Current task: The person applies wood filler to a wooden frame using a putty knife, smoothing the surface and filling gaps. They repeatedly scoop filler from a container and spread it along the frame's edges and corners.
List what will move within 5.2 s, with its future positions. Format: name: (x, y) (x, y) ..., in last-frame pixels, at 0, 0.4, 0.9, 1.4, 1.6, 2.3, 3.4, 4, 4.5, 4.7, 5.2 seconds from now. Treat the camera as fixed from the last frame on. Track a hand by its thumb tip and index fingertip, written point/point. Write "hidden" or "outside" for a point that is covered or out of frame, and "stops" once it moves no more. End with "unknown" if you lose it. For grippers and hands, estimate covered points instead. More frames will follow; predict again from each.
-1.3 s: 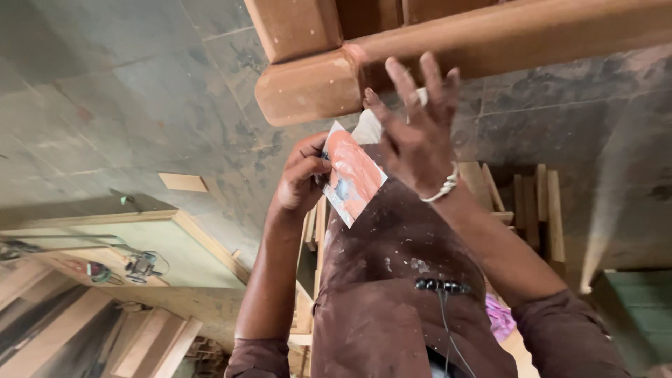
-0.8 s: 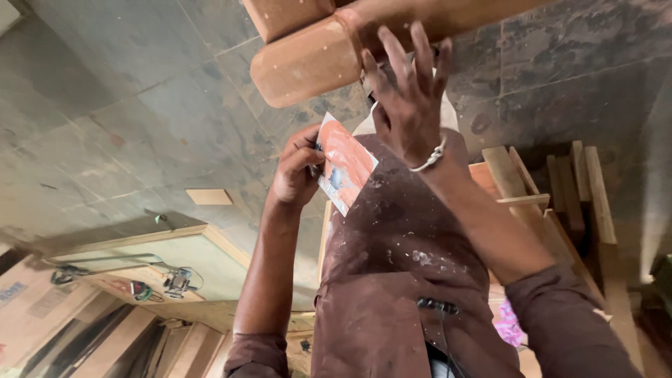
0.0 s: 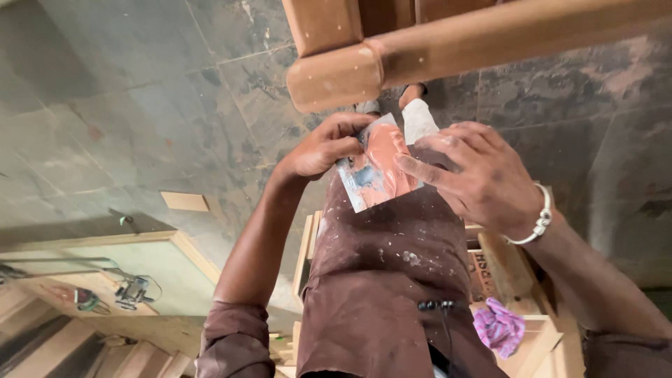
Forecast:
metal putty blade with orange filler: (379, 165) (334, 159) (343, 176) (348, 169) (348, 169) (350, 168) (387, 149) (392, 149) (386, 144) stops
left hand: (357, 154)/(383, 137) (309, 154)/(328, 136) (314, 164)/(340, 144) (323, 158)/(349, 139) (323, 156)/(351, 138) (327, 153)/(355, 136) (375, 136)/(396, 126) (373, 132)/(399, 122) (367, 126)/(387, 117) (362, 122)/(382, 116) (371, 116)/(392, 109)
right hand: (440, 181)/(403, 161) (416, 167)/(382, 154) (404, 146)/(386, 96) (432, 149)/(407, 111) (424, 158)/(408, 117) (442, 158)/(413, 125) (443, 197)/(409, 171) (468, 168)/(467, 110) (446, 174)/(432, 129) (456, 178)/(438, 129) (434, 182)/(431, 125)

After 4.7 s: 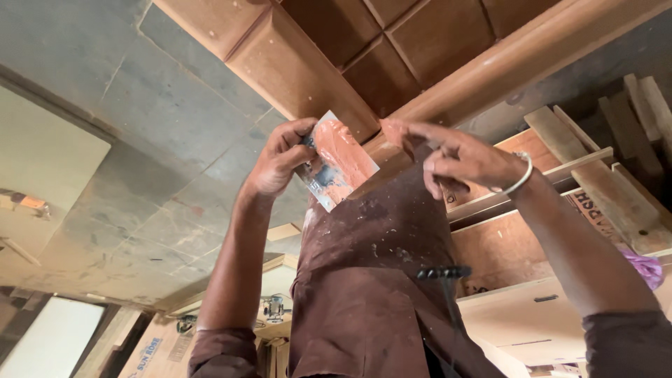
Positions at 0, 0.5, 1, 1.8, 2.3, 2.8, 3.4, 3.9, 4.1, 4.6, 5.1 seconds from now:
metal putty blade with orange filler: (336, 162) (342, 159) (345, 149) (340, 151) (348, 184) (345, 178) (356, 183) (366, 182) (360, 168) stops
left hand: (313, 154)/(329, 142) (319, 146)/(337, 131) (324, 135)/(347, 119) (319, 136)/(340, 121) (336, 158)/(352, 156) (331, 157)/(352, 152) (339, 161)/(358, 158) (351, 161)/(374, 152) (351, 147)/(370, 132) (342, 156)/(364, 143) (338, 154)/(360, 139)
right hand: (426, 169)/(396, 127) (408, 179)/(392, 125) (404, 186)/(395, 138) (398, 159)/(398, 106) (384, 204)/(407, 169) (431, 118)/(401, 82) (404, 180)/(407, 138) (422, 198)/(414, 174) (422, 197)/(400, 182) (436, 72)/(416, 48) (431, 79)/(417, 56)

